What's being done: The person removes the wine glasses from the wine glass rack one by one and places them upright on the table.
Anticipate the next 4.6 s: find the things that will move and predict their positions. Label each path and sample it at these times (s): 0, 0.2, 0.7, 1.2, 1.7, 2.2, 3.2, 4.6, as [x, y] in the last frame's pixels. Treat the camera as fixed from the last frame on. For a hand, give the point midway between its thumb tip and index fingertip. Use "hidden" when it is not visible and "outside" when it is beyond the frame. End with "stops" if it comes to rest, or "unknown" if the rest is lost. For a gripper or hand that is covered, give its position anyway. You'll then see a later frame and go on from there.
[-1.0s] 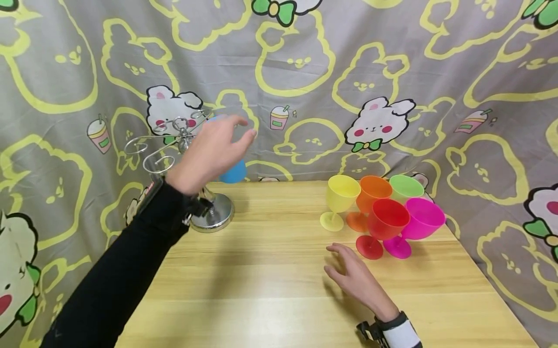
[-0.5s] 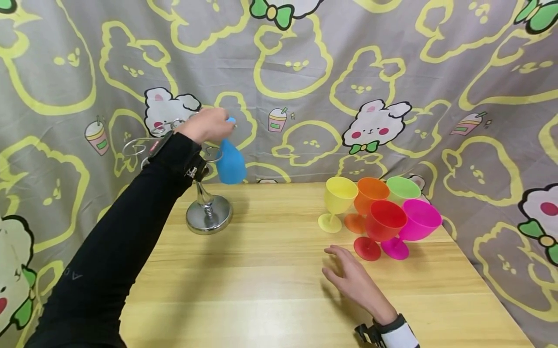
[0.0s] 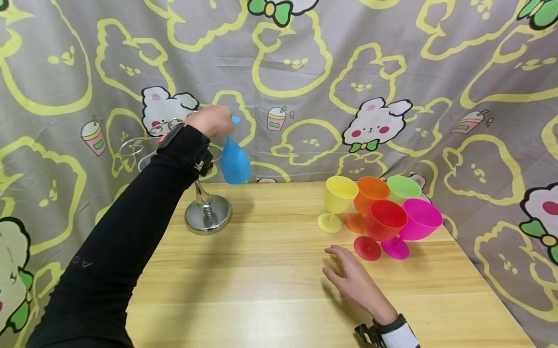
blue plastic wine glass: [234, 157] [240, 160] [230, 165] [217, 158] [225, 153] [231, 158] [277, 173] [286, 230]
left hand: [234, 123] [235, 125] [228, 127] [215, 115] [221, 114] [231, 122] [267, 145] [277, 252]
right hand: [331, 260] [332, 260] [333, 260] [333, 259] [333, 259] [332, 261] [332, 260] [302, 249]

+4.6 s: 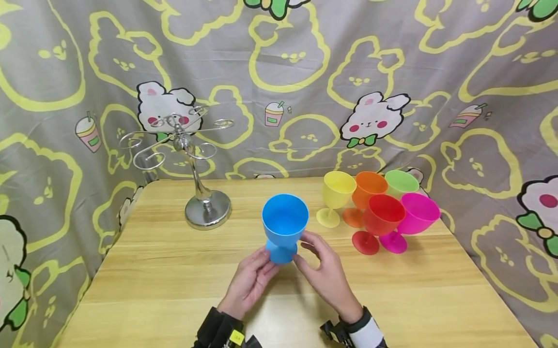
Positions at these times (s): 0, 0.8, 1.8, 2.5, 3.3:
blue plastic wine glass: [284, 226] [297, 233] [301, 232] [328, 232] [344, 222]
left hand: [275, 248] [286, 257] [278, 250] [255, 241] [261, 244]
right hand: [300, 245] [300, 247] [302, 245] [329, 241] [343, 237]

